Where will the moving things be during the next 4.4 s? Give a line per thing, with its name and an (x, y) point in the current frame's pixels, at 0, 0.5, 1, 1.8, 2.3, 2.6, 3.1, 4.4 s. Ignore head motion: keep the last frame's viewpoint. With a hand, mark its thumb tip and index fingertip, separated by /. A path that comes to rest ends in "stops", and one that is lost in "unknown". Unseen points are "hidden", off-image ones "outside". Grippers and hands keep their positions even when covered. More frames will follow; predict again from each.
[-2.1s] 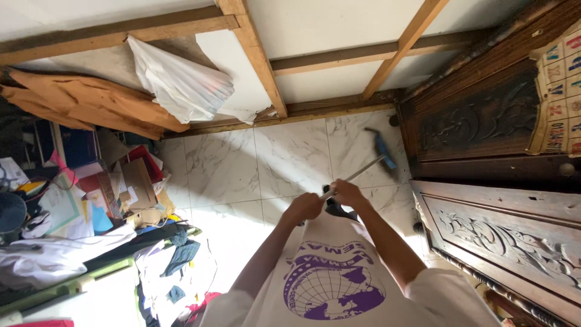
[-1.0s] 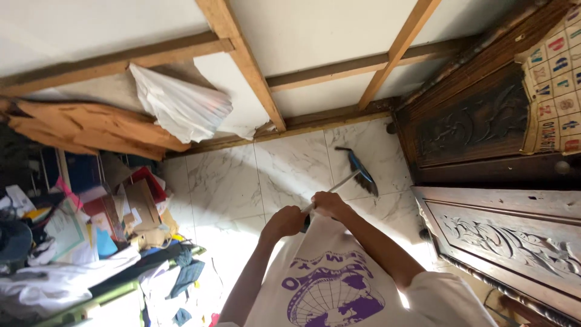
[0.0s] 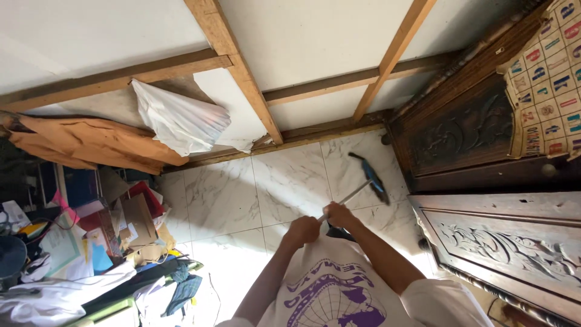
broom with blue head and grey handle: (350, 197) (350, 191) (308, 207) (297, 217) (263, 226) (272, 219) (238, 230) (185, 263)
left hand: (318, 224)/(314, 228) (313, 222)/(310, 225) (274, 237)/(270, 243) (254, 251)/(250, 253) (228, 266)/(225, 274) (249, 262)/(247, 264) (222, 277)/(223, 280) (181, 319)/outside
right hand: (331, 218)/(330, 217) (330, 212)/(329, 213) (291, 228)/(291, 228) (282, 238)/(278, 232) (252, 252)/(247, 249) (268, 241)/(261, 238) (240, 251)/(241, 253) (205, 285)/(205, 280)

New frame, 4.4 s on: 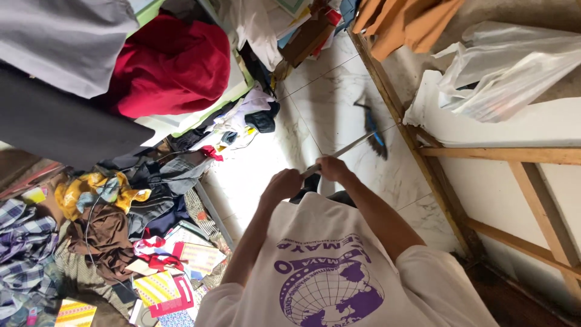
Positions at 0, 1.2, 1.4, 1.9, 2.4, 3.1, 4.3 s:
broom with blue head and grey handle: (343, 150) (382, 173) (404, 200) (416, 233) (410, 247) (418, 271) (419, 277)
left hand: (302, 178)/(295, 186) (338, 191)/(327, 191) (363, 201)/(354, 200) (371, 210)/(360, 207) (390, 222)/(375, 215) (406, 252)/(393, 241) (415, 261)/(402, 250)
right hand: (317, 171)/(319, 168) (349, 185)/(350, 180) (367, 199)/(367, 199) (376, 216)/(380, 215) (375, 222)/(378, 219) (389, 244)/(389, 239) (391, 251)/(394, 247)

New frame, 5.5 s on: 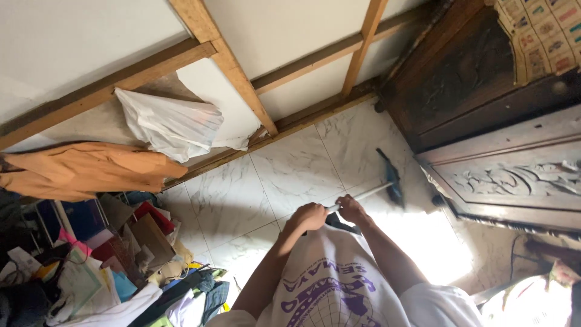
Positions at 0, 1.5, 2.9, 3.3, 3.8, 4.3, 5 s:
broom with blue head and grey handle: (361, 195) (370, 285) (425, 308) (388, 263) (431, 295) (422, 286) (452, 291)
left hand: (327, 212)/(318, 219) (342, 257)/(337, 255) (414, 314)/(417, 312) (381, 276)/(382, 272) (423, 310)/(424, 307) (405, 291)/(409, 290) (435, 298)/(434, 297)
right hand: (339, 209)/(335, 203) outside outside outside outside outside outside

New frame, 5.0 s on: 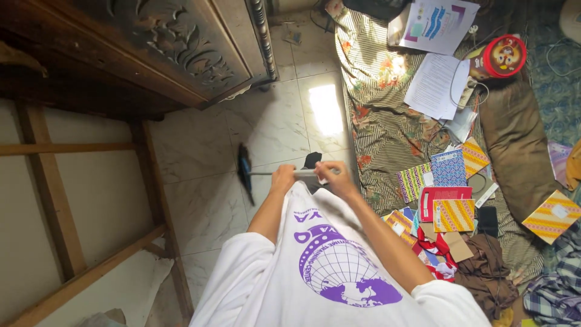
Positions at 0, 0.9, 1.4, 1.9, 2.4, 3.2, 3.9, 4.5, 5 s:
broom with blue head and grey handle: (274, 174) (328, 125) (303, 138) (308, 129) (329, 119) (325, 121) (318, 129) (323, 128) (301, 139)
left hand: (292, 176)/(293, 174) (342, 138)/(342, 138) (318, 146)/(318, 148) (328, 135)/(325, 136) (352, 127)/(345, 131) (353, 127)/(345, 130) (341, 137)/(338, 140) (343, 141)/(342, 140) (318, 150)/(317, 146)
right hand: (317, 164)/(316, 176) (398, 128)/(397, 143) (355, 138)/(352, 149) (383, 116)/(383, 133) (410, 120)/(414, 134) (419, 120)/(419, 138) (413, 123)/(411, 141) (405, 134)/(406, 146) (373, 134)/(377, 153)

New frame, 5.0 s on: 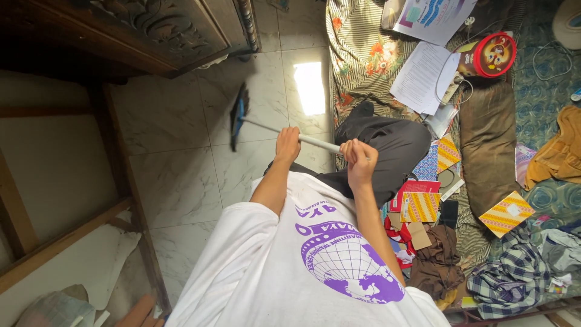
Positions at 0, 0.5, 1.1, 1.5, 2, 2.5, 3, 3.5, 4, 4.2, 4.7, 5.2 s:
broom with blue head and grey handle: (279, 131) (286, 133) (295, 123) (266, 140) (285, 135) (284, 124) (268, 144) (273, 143) (293, 130) (273, 140) (294, 125) (273, 140)
left hand: (296, 139)/(297, 136) (313, 137)/(311, 132) (320, 130)/(318, 125) (283, 141)/(283, 134) (309, 131)/(308, 127) (303, 124)/(302, 120) (283, 146)/(284, 139) (291, 145)/(293, 137) (310, 135)/(309, 131) (291, 145)/(292, 138) (312, 132)/(313, 127) (286, 150)/(290, 141)
right hand: (355, 140)/(357, 159) (399, 121)/(393, 143) (400, 127)/(396, 148) (324, 133)/(329, 151) (392, 94)/(394, 114) (338, 120)/(344, 134) (321, 141)/(324, 156) (367, 125)/(368, 148) (377, 137)/(380, 156) (369, 129)/(366, 148) (392, 134)/(386, 152) (324, 155)/(330, 167)

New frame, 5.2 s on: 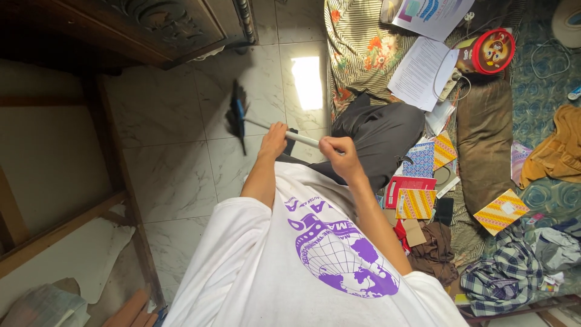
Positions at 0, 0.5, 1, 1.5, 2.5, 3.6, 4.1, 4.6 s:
broom with blue head and grey handle: (271, 128) (267, 134) (280, 120) (264, 127) (281, 118) (292, 124) (288, 123) (313, 109)
left hand: (284, 140)/(287, 131) (286, 138)/(288, 131) (308, 124)/(307, 120) (278, 135)/(281, 128) (307, 122)/(306, 119) (311, 138)/(312, 131) (305, 133)/(308, 129) (335, 122)/(338, 112)
right hand: (322, 142)/(328, 155) (358, 119)/(359, 141) (398, 109)/(392, 131) (315, 137)/(319, 149) (396, 103)/(391, 122) (362, 137)/(365, 156) (390, 126)/(384, 146) (413, 122)/(412, 137)

